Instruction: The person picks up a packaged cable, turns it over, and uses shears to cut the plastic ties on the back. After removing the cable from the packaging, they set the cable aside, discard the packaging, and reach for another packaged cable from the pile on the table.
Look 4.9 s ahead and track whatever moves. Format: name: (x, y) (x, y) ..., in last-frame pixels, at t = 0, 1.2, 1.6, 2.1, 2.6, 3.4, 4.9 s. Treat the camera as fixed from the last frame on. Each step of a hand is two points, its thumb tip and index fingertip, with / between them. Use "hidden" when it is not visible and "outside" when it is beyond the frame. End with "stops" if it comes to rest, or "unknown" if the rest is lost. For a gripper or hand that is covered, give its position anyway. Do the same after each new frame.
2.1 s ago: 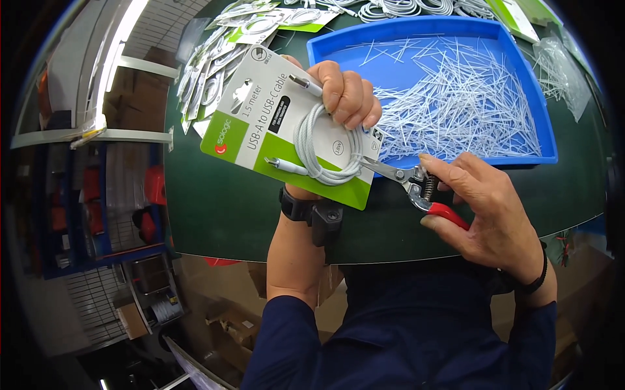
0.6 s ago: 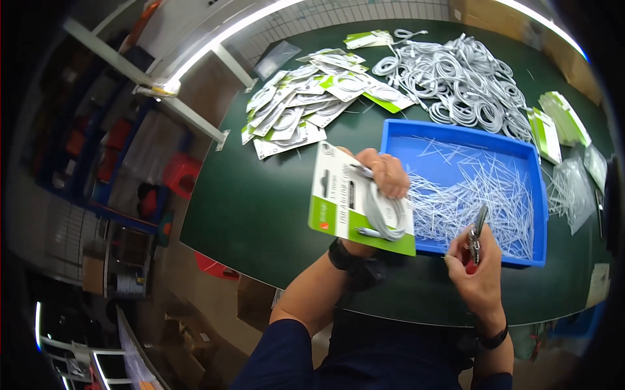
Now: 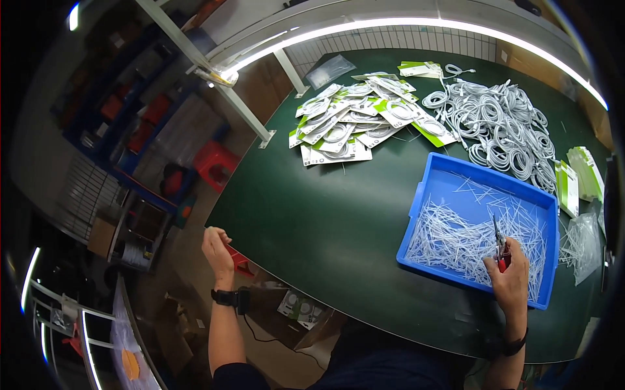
red-handled shears: (501, 248) (511, 253) (497, 260) (491, 261) (491, 269) (482, 275) (481, 285)
USB cable on green-white card: hidden (320, 118) (449, 208) (471, 223) (480, 233) (484, 239) (475, 228)
left hand: (213, 228)/(226, 232) (329, 131)/(319, 121) (442, 193)/(446, 184) (466, 217)/(471, 201) (477, 226)/(483, 213) (481, 231)/(486, 221) (469, 214)/(474, 204)
right hand: (489, 261)/(501, 244) (496, 267)/(512, 238) (485, 280)/(509, 241) (480, 283)/(506, 246) (482, 291)/(507, 258) (475, 299)/(497, 261) (475, 305)/(495, 272)

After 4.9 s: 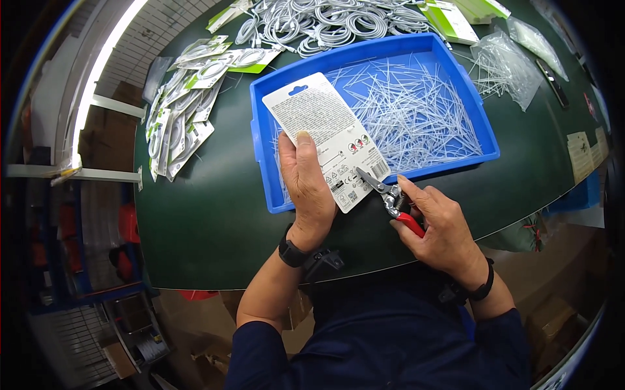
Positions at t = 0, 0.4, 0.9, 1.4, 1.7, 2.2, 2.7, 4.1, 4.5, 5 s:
red-handled shears: (392, 199) (416, 174) (357, 201) (341, 207) (352, 202) (388, 193) (345, 190) (431, 105) (420, 134) (401, 111)
USB cable on green-white card: (327, 141) (288, 86) (226, 175) (225, 180) (240, 178) (274, 187) (289, 190) hidden hidden hidden
left hand: (302, 132)/(309, 113) (285, 106)/(274, 86) (209, 120)/(238, 151) (213, 117)/(244, 162) (229, 116)/(263, 162) (259, 127)/(301, 171) (273, 142)/(312, 175) (147, 308)/(161, 306) (151, 155)/(138, 153) (130, 150)/(123, 147)
right hand: (401, 224)/(399, 175) (417, 201)/(420, 143) (380, 230)/(363, 171) (371, 234)/(342, 183) (381, 217)/(351, 176) (387, 215)/(378, 174) (333, 199)/(335, 175) (410, 124)/(409, 110) (409, 149)/(407, 119) (421, 100)/(372, 114)

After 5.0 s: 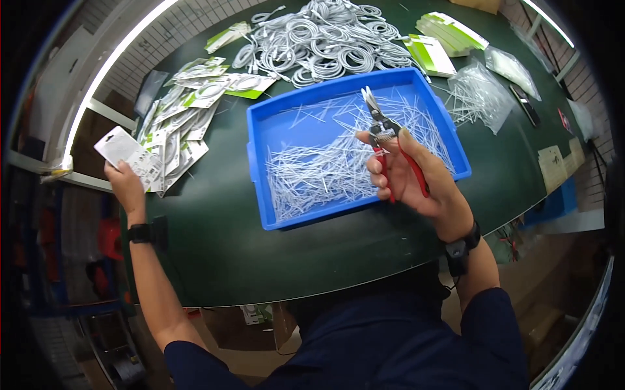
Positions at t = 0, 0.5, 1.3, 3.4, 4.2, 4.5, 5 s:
red-handled shears: (385, 136) (383, 163) (372, 180) (370, 205) (339, 228) (332, 221) (343, 214)
USB cable on green-white card: (130, 159) (274, 141) (317, 158) (316, 154) (231, 193) (228, 191) (243, 191)
left hand: (124, 158)/(116, 154) (246, 133)/(256, 120) (307, 153)/(314, 134) (297, 140)/(308, 131) (223, 135)/(254, 175) (226, 135)/(256, 181) (241, 136)/(268, 175)
right hand: (403, 127)/(359, 139) (385, 185)/(371, 149) (379, 201)/(384, 154) (378, 228)/(377, 186) (359, 251)/(339, 204) (357, 242)/(332, 198) (365, 230)/(339, 192)

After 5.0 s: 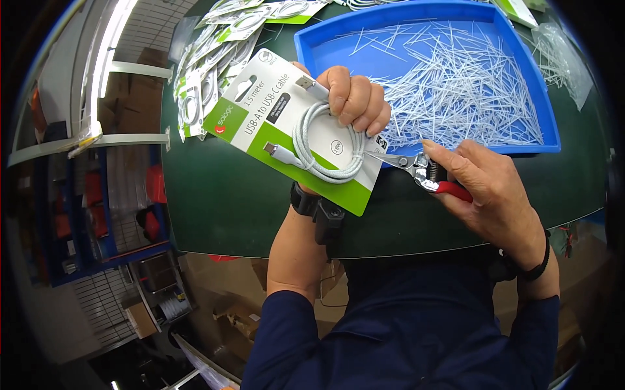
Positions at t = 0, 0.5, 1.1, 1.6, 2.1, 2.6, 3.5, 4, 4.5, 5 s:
red-handled shears: (423, 171) (425, 150) (475, 150) (470, 121) (497, 147) (488, 126) (463, 135) (464, 144) (459, 155) (462, 153)
USB cable on green-white card: (297, 132) (338, 144) (210, 223) hidden hidden hidden hidden hidden hidden hidden
USB cable on green-white card: (189, 107) (189, 107) (189, 107) (189, 107) (194, 108) (229, 101) (394, 97) (410, 109) (417, 109) (408, 104)
left hand: (292, 62)/(331, 112) (352, 78)/(371, 127) (184, 149)/(219, 203) (164, 264)/(177, 258) (208, 113)/(185, 112) (143, 126)/(142, 125) (385, 83)/(391, 61) (400, 84)/(408, 70) (408, 82)/(421, 72) (394, 73)/(414, 66)
right hand: (445, 193)/(423, 143) (405, 165)/(419, 138) (457, 160)/(470, 143) (457, 150)/(460, 94) (484, 178)/(487, 122) (485, 161)/(483, 115) (463, 174)/(478, 114) (464, 176)/(480, 127) (465, 191)/(469, 131) (468, 185)/(473, 129)

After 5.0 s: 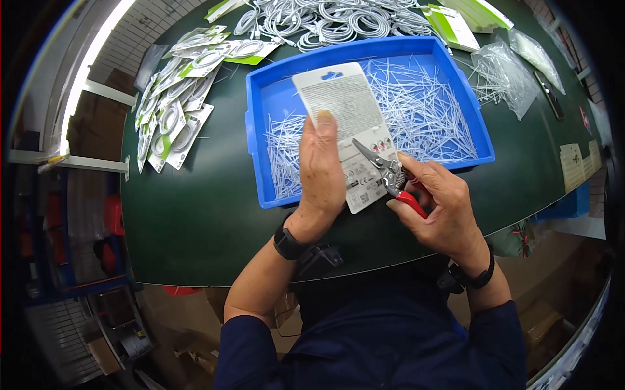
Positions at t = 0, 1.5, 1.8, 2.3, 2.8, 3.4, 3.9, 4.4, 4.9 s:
red-handled shears: (392, 176) (413, 163) (365, 194) (335, 207) (353, 210) (343, 178) (383, 205) (402, 145) (412, 143)
USB cable on green-white card: (344, 136) (288, 73) (214, 158) (207, 165) (233, 170) (224, 180) (178, 237) (161, 321) hidden
left hand: (322, 111)/(344, 102) (277, 80)/(282, 71) (214, 97)/(239, 134) (216, 95)/(241, 149) (230, 101)/(265, 157) (207, 122)/(270, 160) (176, 194)/(207, 181) (139, 322)/(157, 313) (144, 150)/(142, 153)
right hand: (401, 205)/(400, 153) (417, 195)/(424, 139) (381, 224)/(368, 164) (355, 237)/(338, 182) (376, 230)/(353, 186) (322, 209)/(335, 186) (356, 228)/(362, 210) (390, 172)/(400, 132) (395, 179)/(409, 125)

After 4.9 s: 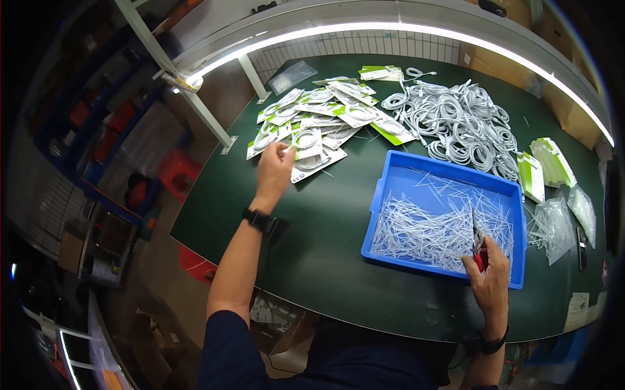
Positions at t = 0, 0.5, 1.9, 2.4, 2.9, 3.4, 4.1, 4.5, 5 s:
red-handled shears: (478, 244) (481, 264) (459, 254) (455, 267) (452, 263) (452, 272) (450, 272) (468, 266) (433, 272)
USB cable on green-white card: (307, 143) (295, 147) (443, 219) (447, 231) (449, 231) (434, 215) (436, 216) (437, 177) (380, 201)
left hand: (293, 149)/(285, 148) (307, 158)/(295, 147) (439, 212)/(443, 196) (444, 212)/(449, 212) (445, 213)/(452, 213) (421, 194)/(430, 194) (423, 197)/(431, 194) (427, 177)/(429, 171) (390, 161)/(398, 200)
right hand: (462, 261)/(480, 233) (470, 278)/(483, 252) (455, 272)/(476, 242) (453, 284)/(470, 253) (449, 281)/(464, 250) (446, 290)/(463, 259) (445, 288)/(462, 260) (462, 283)/(480, 251) (432, 295)/(445, 256)

